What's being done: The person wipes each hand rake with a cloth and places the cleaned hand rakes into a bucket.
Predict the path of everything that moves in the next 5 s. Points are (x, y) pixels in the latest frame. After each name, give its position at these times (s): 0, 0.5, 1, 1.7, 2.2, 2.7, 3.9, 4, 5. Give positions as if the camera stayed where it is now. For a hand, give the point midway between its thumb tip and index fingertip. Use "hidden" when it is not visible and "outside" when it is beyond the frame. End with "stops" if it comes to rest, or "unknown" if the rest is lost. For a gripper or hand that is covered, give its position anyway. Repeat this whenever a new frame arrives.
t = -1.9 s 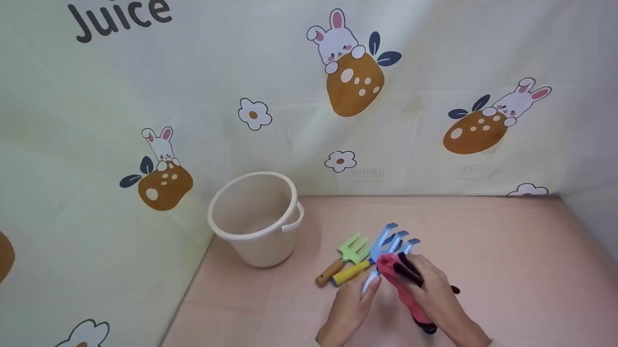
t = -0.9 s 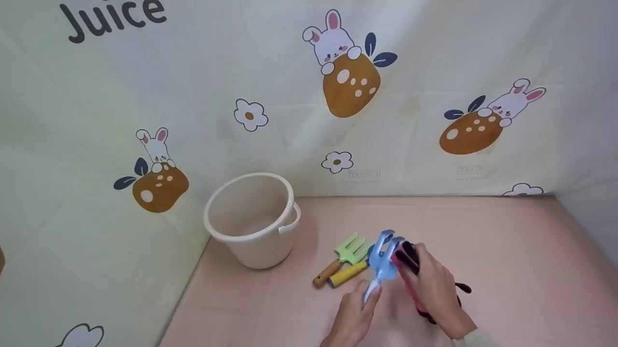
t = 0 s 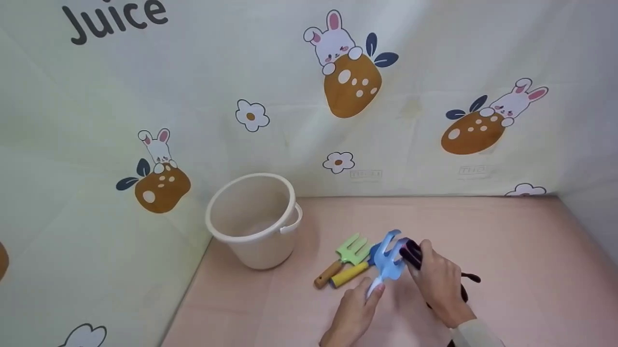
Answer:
light blue hand rake with white handle: (385, 272) (376, 266) (374, 268) (383, 275) (387, 277) (390, 280) (387, 287) (387, 287) (396, 288)
pink cloth with black trim: (412, 258) (431, 253) (401, 279) (399, 271) (406, 265) (405, 257) (401, 283) (402, 282) (405, 263)
left hand: (378, 292) (370, 281) (369, 279) (377, 295) (379, 299) (381, 301) (387, 302) (387, 302) (387, 309)
right hand: (410, 258) (425, 252) (393, 271) (394, 264) (400, 259) (401, 258) (393, 270) (393, 269) (401, 259)

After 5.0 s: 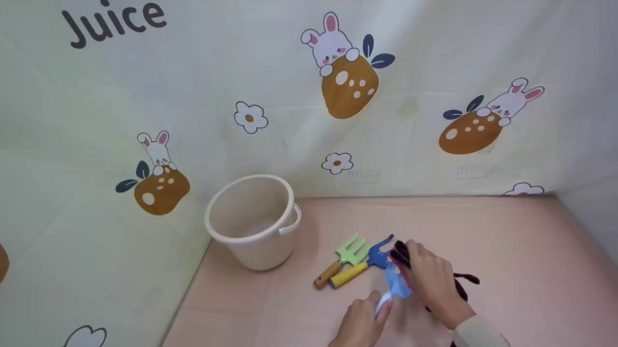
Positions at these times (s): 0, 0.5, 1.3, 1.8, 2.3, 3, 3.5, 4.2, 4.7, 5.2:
light blue hand rake with white handle: (395, 287) (398, 288) (370, 280) (379, 280) (381, 286) (389, 289) (392, 293) (375, 296) (348, 272) (316, 252)
pink cloth with black trim: (404, 263) (403, 259) (447, 268) (401, 280) (391, 279) (394, 264) (394, 267) (439, 267) (445, 285) (447, 289)
left hand: (386, 308) (389, 310) (361, 295) (375, 297) (380, 301) (381, 311) (383, 312) (365, 312) (338, 296) (306, 271)
right hand: (400, 259) (402, 261) (443, 249) (397, 263) (382, 275) (392, 266) (394, 273) (430, 260) (441, 261) (442, 265)

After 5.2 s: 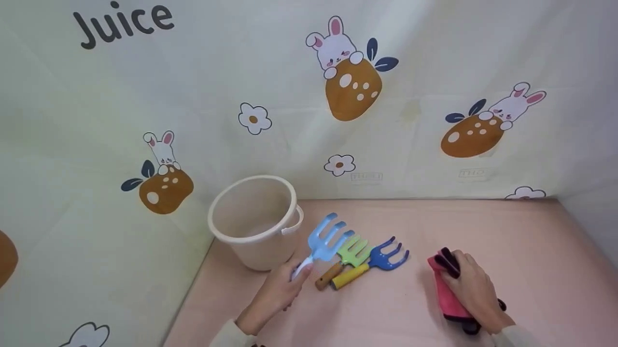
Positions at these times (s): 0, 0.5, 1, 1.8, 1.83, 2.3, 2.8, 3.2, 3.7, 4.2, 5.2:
light blue hand rake with white handle: (319, 253) (291, 231) (260, 212) (259, 218) (259, 219) (263, 227) (255, 229) (248, 231) (239, 233) stops
left hand: (308, 271) (282, 246) (248, 230) (238, 228) (238, 229) (246, 230) (243, 226) (256, 210) (324, 237) (350, 276) (365, 271)

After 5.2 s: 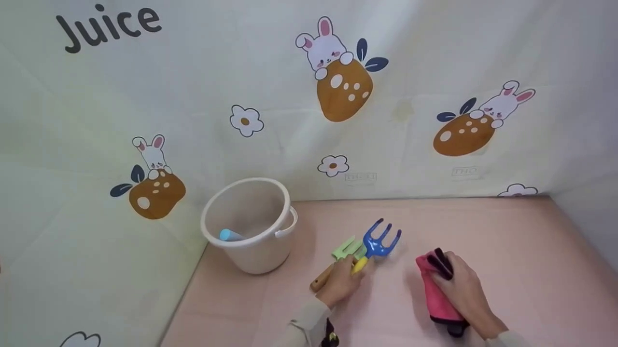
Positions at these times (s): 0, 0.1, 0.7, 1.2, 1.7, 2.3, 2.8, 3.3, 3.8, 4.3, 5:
dark blue hand rake with yellow handle: (368, 255) (369, 254) (375, 272) (372, 278) (373, 279) (373, 279) (379, 283) (380, 282) (370, 280) (371, 281) (376, 283)
pink cloth with black trim: (436, 290) (435, 288) (398, 289) (392, 296) (393, 293) (404, 285) (411, 280) (414, 279) (424, 274) (396, 291) (398, 285)
left hand: (360, 271) (362, 271) (378, 284) (372, 297) (372, 298) (371, 303) (374, 310) (377, 305) (367, 299) (371, 294) (373, 298)
right hand: (431, 269) (428, 267) (390, 268) (385, 275) (386, 270) (403, 266) (407, 262) (416, 261) (425, 255) (386, 273) (393, 269)

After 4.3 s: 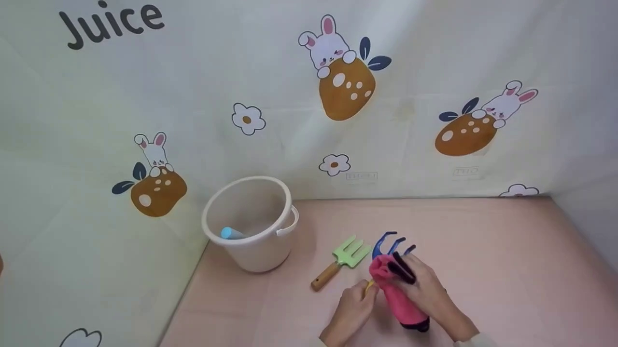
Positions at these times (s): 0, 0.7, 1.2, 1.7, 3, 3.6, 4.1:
pink cloth with black trim: (397, 290) (399, 284) (399, 282) (405, 277) (413, 273) (407, 287) (398, 284)
right hand: (387, 272) (394, 269) (397, 266) (403, 262) (411, 255) (397, 270) (389, 271)

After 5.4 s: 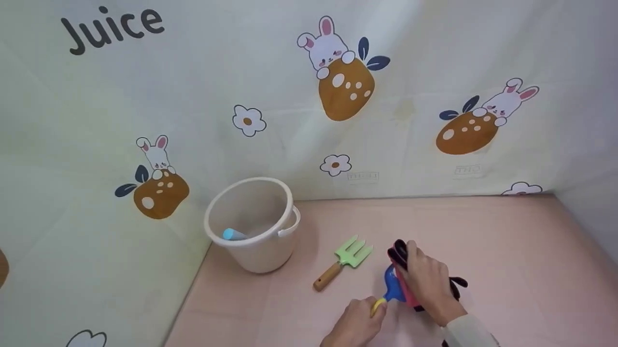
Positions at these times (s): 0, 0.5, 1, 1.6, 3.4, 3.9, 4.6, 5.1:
dark blue hand rake with yellow handle: (388, 297) (371, 292) (380, 274) (384, 262) (382, 284) (379, 274) (393, 269) (393, 274)
pink cloth with black trim: (405, 275) (435, 278) (420, 290) (407, 294) (439, 272) (434, 270) (411, 285) (416, 281)
left hand: (380, 316) (365, 312) (375, 292) (380, 281) (374, 303) (374, 293) (385, 289) (387, 293)
right hand: (398, 260) (430, 258) (413, 265) (405, 269) (441, 248) (436, 245) (411, 261) (421, 254)

